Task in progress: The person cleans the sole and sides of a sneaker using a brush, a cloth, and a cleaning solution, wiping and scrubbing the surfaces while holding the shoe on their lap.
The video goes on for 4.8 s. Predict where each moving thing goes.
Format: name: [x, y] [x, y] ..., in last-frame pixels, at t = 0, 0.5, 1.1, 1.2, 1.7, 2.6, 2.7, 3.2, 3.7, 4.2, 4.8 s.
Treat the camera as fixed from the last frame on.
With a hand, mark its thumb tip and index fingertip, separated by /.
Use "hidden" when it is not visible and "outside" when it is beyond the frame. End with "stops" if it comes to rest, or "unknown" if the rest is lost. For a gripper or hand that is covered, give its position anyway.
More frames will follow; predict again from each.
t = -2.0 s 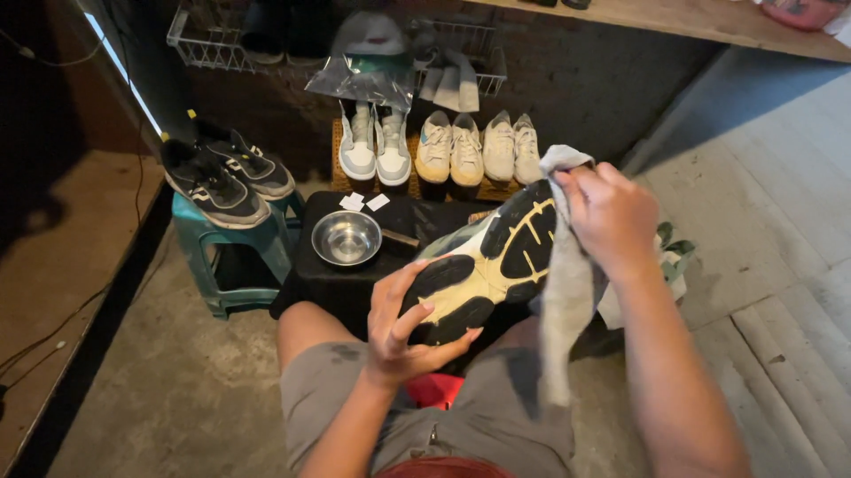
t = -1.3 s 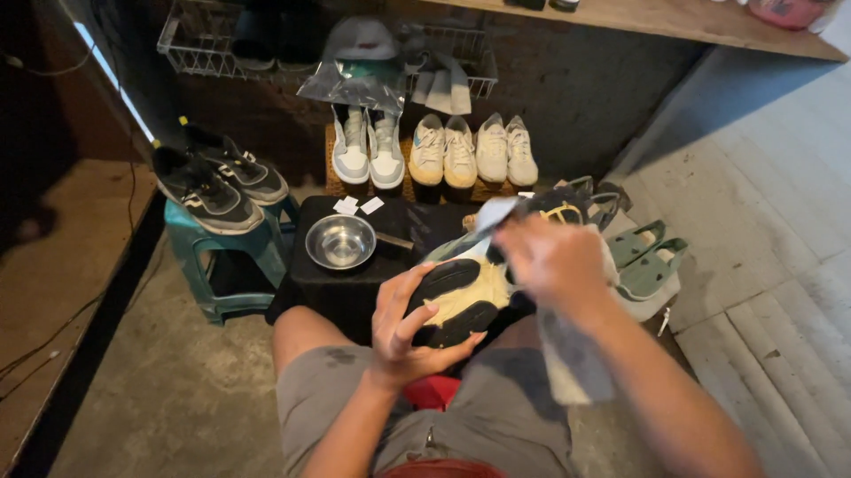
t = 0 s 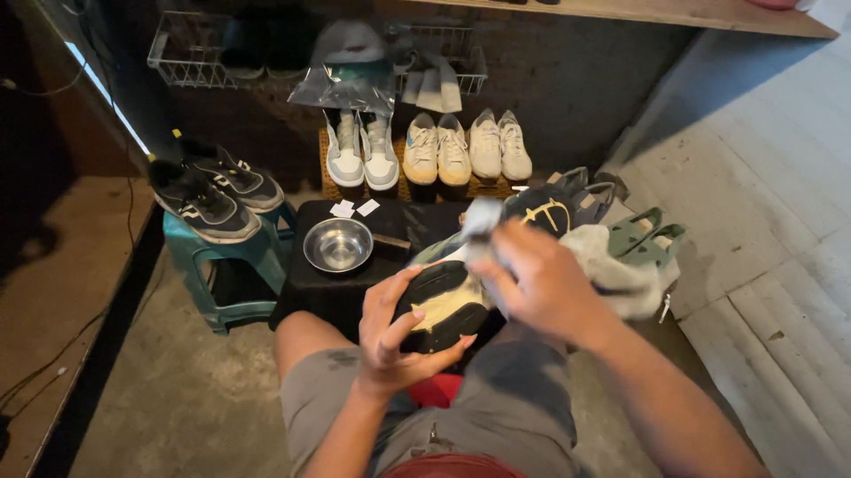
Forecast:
green sneaker with black and cream sole: [476, 272] [463, 281] [473, 278] [472, 271] [464, 266] [460, 257] [451, 257] [451, 257] [457, 265] [451, 261] [440, 264]
light grey cloth: [592, 263] [518, 301] [516, 287] [556, 291] [527, 265] [481, 255] [475, 277] [484, 277] [550, 247] [512, 307] [473, 349]
left hand: [472, 334]/[417, 316] [469, 340]/[423, 316] [469, 338]/[415, 318] [468, 337]/[408, 321] [459, 334]/[392, 328] [459, 315]/[403, 317] [452, 312]/[397, 315] [450, 310]/[403, 313] [454, 329]/[390, 330] [444, 323]/[378, 323] [447, 317]/[391, 319]
right hand: [478, 264]/[483, 250] [485, 268]/[466, 243] [526, 230]/[501, 218] [572, 197]/[564, 175] [558, 182]/[553, 166] [470, 267]/[463, 259] [472, 298]/[456, 290] [480, 304]/[466, 300] [542, 252]/[538, 246] [557, 228]/[552, 226] [464, 252]/[449, 243]

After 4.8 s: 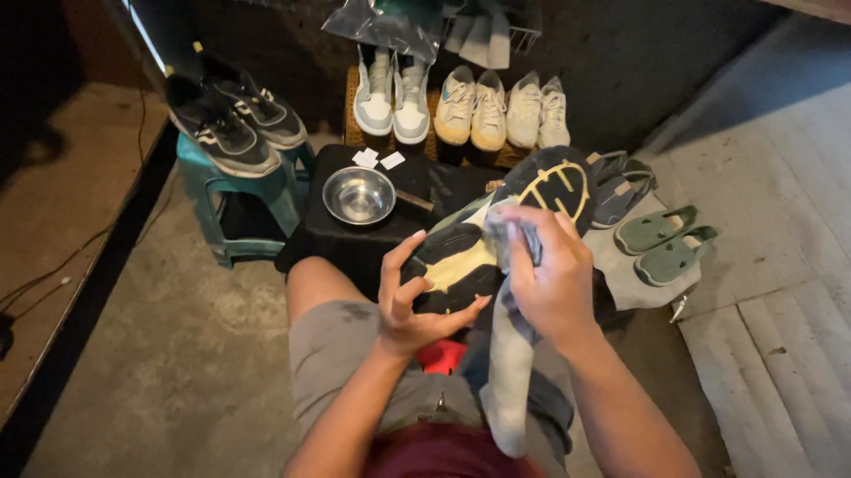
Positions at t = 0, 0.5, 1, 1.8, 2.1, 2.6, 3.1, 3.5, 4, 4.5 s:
green sneaker with black and cream sole: [487, 236] [496, 235] [496, 256] [477, 244] [476, 241] [444, 220] [433, 182] [446, 163] [459, 159] [468, 163]
light grey cloth: [511, 332] [484, 349] [534, 306] [529, 272] [524, 267] [482, 243] [449, 220] [453, 241] stops
left hand: [484, 294]/[427, 289] [483, 299]/[420, 290] [494, 312]/[434, 313] [482, 293]/[410, 287] [478, 296]/[415, 286] [448, 263]/[404, 260] [438, 213]/[409, 211] [453, 195]/[425, 193] [465, 188]/[441, 173] [476, 191]/[453, 182]
right hand: [515, 227]/[502, 215] [483, 261]/[474, 252] [545, 195]/[541, 183] [552, 168]/[568, 146] [565, 175]/[561, 166] [509, 184]/[510, 164] [447, 198]/[468, 171] [468, 229]/[472, 213] [474, 192]/[482, 170] [487, 193]/[498, 173]

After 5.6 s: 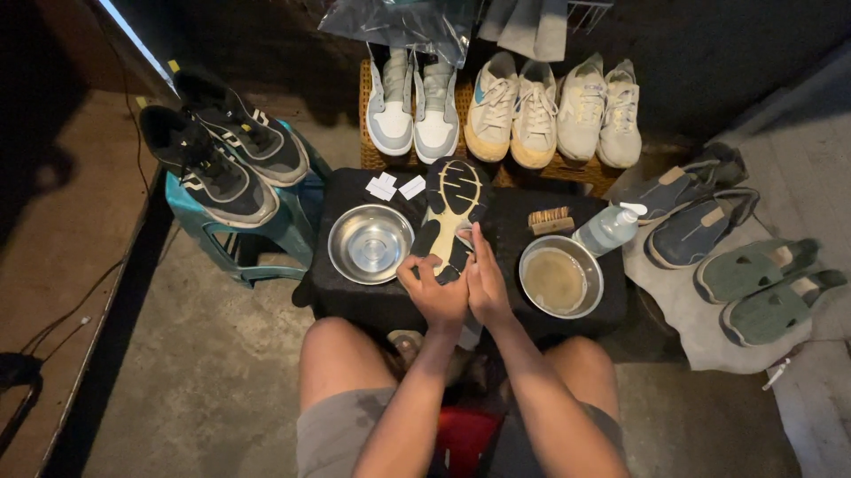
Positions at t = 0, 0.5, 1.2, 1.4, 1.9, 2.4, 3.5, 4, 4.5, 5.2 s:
green sneaker with black and cream sole: [449, 219] [440, 219] [447, 222] [450, 224] [479, 228] [479, 234] [448, 234] [443, 231] [450, 232] [458, 231]
light grey cloth: [469, 329] [469, 322] [464, 311] [465, 311] [459, 321] [451, 326] [462, 326] [459, 328] [461, 335] [469, 346]
left hand: [468, 254]/[439, 266] [460, 255]/[433, 254] [461, 253]/[434, 234] [456, 252]/[433, 235] [452, 255]/[444, 241] [442, 240]/[434, 224] [439, 265]/[420, 250] [434, 261]/[413, 250] [449, 265]/[428, 255] [460, 259]/[449, 235]
right hand: [475, 264]/[477, 225] [465, 258]/[475, 219] [473, 260]/[511, 227] [482, 252]/[525, 221] [455, 277]/[515, 246] [448, 288]/[504, 257] [460, 284]/[512, 243] [452, 284]/[499, 241] [453, 293]/[500, 252] [471, 286]/[500, 251]

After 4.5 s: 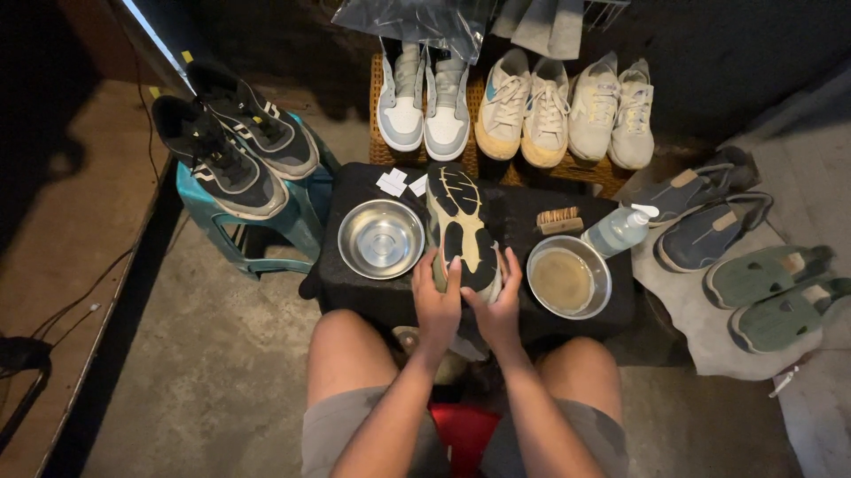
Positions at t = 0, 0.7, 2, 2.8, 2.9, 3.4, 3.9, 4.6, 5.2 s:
green sneaker with black and cream sole: [460, 228] [473, 228] [490, 230] [484, 231] [483, 231] [482, 231] [481, 232] [483, 234] [497, 264]
light grey cloth: [468, 332] [477, 343] [489, 345] [488, 346] [487, 348] [488, 348] [486, 348] [489, 347] [501, 338]
left hand: [458, 261]/[437, 252] [470, 256]/[458, 232] [475, 262]/[475, 243] [464, 265]/[460, 246] [463, 264]/[459, 245] [454, 264]/[444, 254] [446, 263]/[444, 264] [452, 265]/[446, 259] [503, 287]/[498, 263]
right hand: [461, 290]/[510, 251] [480, 283]/[510, 249] [473, 298]/[507, 266] [478, 298]/[513, 267] [479, 298]/[512, 268] [479, 297]/[509, 266] [476, 299]/[504, 269] [476, 296]/[506, 266] [506, 296]/[537, 252]

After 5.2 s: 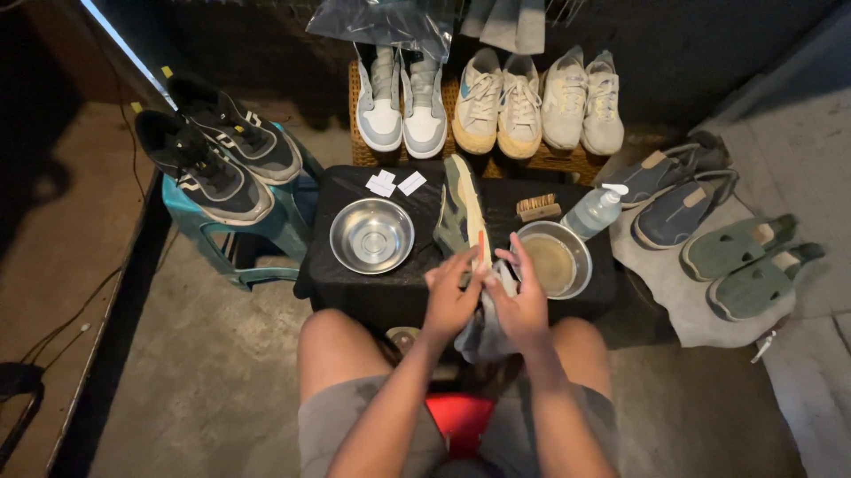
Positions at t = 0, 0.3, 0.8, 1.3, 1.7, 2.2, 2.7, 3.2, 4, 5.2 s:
light grey cloth: [487, 319] [498, 320] [518, 323] [516, 302] [523, 282] [483, 329] [464, 382] [455, 376] [465, 374] [466, 406]
left hand: [485, 270]/[479, 248] [513, 272]/[509, 258] [537, 298]/[511, 281] [506, 279]/[486, 258] [455, 248]/[444, 227] [409, 399]/[379, 367] [390, 405]/[393, 405] [393, 322]/[378, 309] [404, 363]/[377, 326] [464, 326]/[440, 283]
right hand: [489, 278]/[515, 234] [518, 280]/[550, 226] [536, 273]/[548, 290] [574, 332]/[611, 331] [601, 332]/[618, 319] [626, 430]/[613, 413] outside [491, 328]/[498, 329] [570, 336]/[588, 334] [475, 307]/[500, 261]

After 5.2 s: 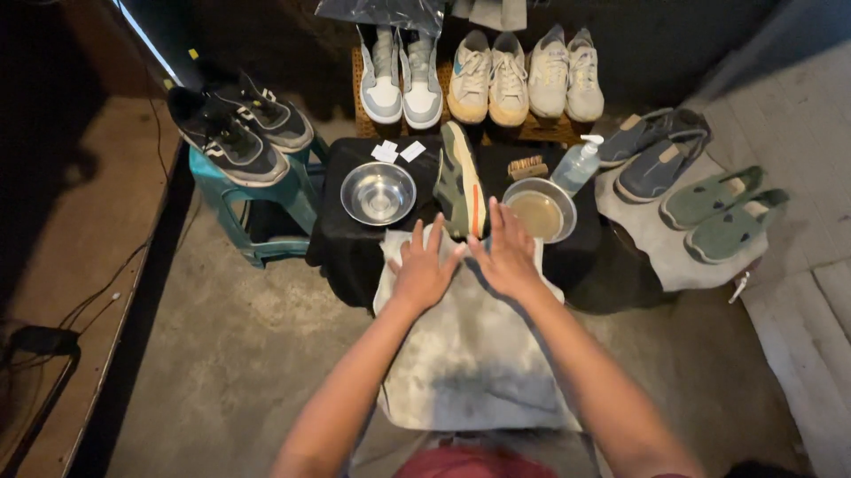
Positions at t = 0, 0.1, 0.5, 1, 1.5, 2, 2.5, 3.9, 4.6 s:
green sneaker with black and cream sole: [460, 182] [460, 182] [456, 161] [460, 161] [478, 137] [442, 274] [449, 284] [428, 261] [428, 255]
left hand: [462, 248]/[441, 216] [460, 257]/[444, 228] [438, 252]/[417, 226] [437, 255]/[410, 223] [421, 246]/[400, 218] [360, 247]/[375, 225] [432, 241]/[393, 214] [443, 278]/[391, 193] [452, 256]/[402, 192]
right hand: [472, 239]/[493, 198] [457, 222]/[481, 185] [436, 213]/[438, 193] [451, 204]/[481, 170] [470, 197]/[513, 177] [452, 338]/[492, 291] [451, 344]/[496, 306] [530, 293]/[546, 267] [448, 218]/[445, 155]

